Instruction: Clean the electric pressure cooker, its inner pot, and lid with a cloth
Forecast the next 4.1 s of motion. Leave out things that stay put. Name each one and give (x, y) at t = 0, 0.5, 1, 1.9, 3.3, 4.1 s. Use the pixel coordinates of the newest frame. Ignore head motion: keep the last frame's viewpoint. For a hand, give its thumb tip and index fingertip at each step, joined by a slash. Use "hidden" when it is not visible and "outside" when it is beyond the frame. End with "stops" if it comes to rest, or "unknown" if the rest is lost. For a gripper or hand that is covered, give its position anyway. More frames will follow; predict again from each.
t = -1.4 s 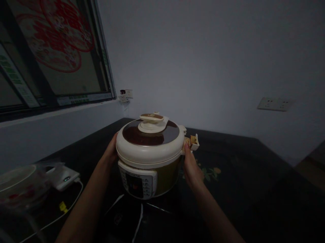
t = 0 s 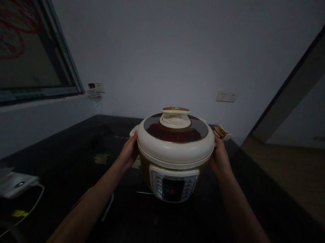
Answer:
black cloth with white edging: (101, 209) (101, 209) (101, 209) (101, 209) (79, 220) outside
left hand: (140, 130)/(146, 130) (141, 132)/(146, 132) (141, 134)/(146, 132) (142, 133)/(148, 132) (90, 197)/(92, 188) (152, 227)/(153, 226)
right hand: (211, 134)/(205, 131) (213, 138)/(207, 135) (212, 139)/(206, 135) (212, 141)/(206, 136) (95, 205)/(104, 190) (176, 237)/(176, 235)

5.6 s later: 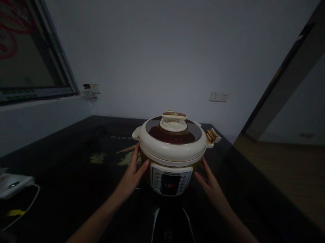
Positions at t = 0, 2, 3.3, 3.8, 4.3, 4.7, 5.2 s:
gold and cream pressure cooker body: (172, 172) (166, 167) stops
round cream and brown cooker lid: (173, 136) (169, 132) (170, 133) (167, 134) stops
left hand: (147, 159)/(138, 143) (138, 180)/(147, 174) (146, 119)/(148, 116) (146, 119)/(147, 116) unknown

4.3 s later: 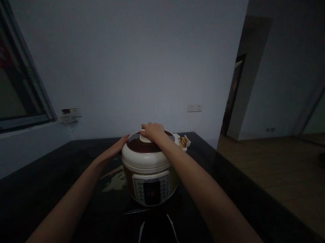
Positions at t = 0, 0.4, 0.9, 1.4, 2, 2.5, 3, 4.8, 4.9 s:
round cream and brown cooker lid: (149, 146) (149, 147) (150, 147) (150, 147) (153, 147) (153, 146) (155, 134) (249, 201) (246, 200)
right hand: (140, 132)/(143, 129) (141, 131)/(144, 128) (141, 130)/(145, 128) (142, 130)/(145, 128) (142, 136)/(146, 129) (145, 134)/(146, 129) (147, 120)/(147, 115) unknown

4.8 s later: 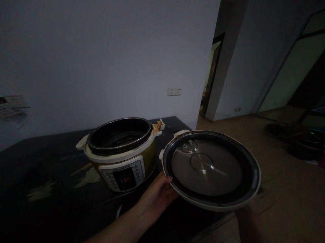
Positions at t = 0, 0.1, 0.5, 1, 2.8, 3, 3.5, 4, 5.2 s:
round cream and brown cooker lid: (209, 169) (205, 169) (201, 173) (198, 173) (199, 170) (199, 171) (176, 169) stops
left hand: (172, 180)/(172, 172) (173, 180)/(171, 173) (173, 182)/(171, 177) (171, 182)/(169, 178) (172, 178)/(174, 174) (170, 182)/(172, 173) (159, 193)/(162, 176) (58, 130)/(72, 126) (102, 130)/(100, 127)

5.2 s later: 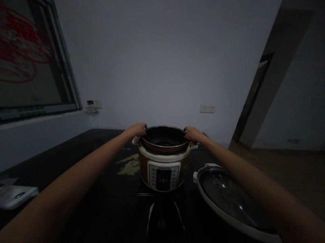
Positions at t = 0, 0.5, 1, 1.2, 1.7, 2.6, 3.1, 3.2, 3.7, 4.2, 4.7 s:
black-lined inner pot: (165, 140) (168, 127) (151, 111) (128, 115) (78, 161) (96, 204) (97, 200) stops
left hand: (148, 133)/(146, 130) (144, 118)/(145, 114) (116, 92)/(116, 88) (82, 91)/(88, 88) (55, 135)/(62, 130) (82, 173)/(87, 169) (87, 173)/(90, 170) (86, 171)/(89, 171) (102, 203)/(116, 191) (157, 215)/(161, 201) (158, 219)/(161, 202)
right hand: (182, 136)/(184, 133) (190, 120)/(189, 113) (182, 104)/(181, 95) (165, 104)/(163, 94) (107, 136)/(115, 121) (127, 200)/(134, 181) (128, 198)/(131, 185) (127, 199)/(131, 185) (155, 205)/(153, 202) (180, 211)/(178, 204) (176, 215)/(174, 210)

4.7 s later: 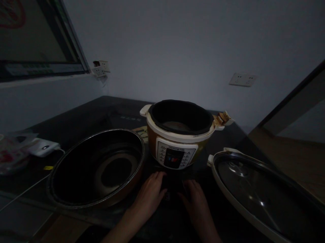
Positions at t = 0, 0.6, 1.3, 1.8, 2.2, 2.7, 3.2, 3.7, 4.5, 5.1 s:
black-lined inner pot: (98, 169) (98, 169) (98, 169) (112, 166) (113, 167) (108, 170) (109, 175) (112, 176) (109, 173) (109, 172)
black cloth with white edging: (173, 190) (175, 203) (156, 217) (156, 172) (152, 174) (156, 187) (160, 200) (109, 225) (128, 185) (106, 193)
left hand: (163, 190)/(167, 176) (175, 191)/(177, 187) (141, 221)/(150, 188) (62, 179)/(54, 169) (73, 183)/(64, 166) (69, 194)/(46, 168) (61, 198)/(38, 180) (62, 205)/(42, 187) (56, 199)/(31, 184) (55, 198)/(29, 187)
right hand: (182, 192)/(180, 187) (185, 192)/(183, 192) (171, 202)/(168, 196) (150, 188)/(159, 174) (148, 181)/(152, 175) (154, 190)/(155, 186) (160, 199)/(161, 179) (111, 238)/(104, 211) (120, 200)/(123, 185) (91, 209)/(99, 193)

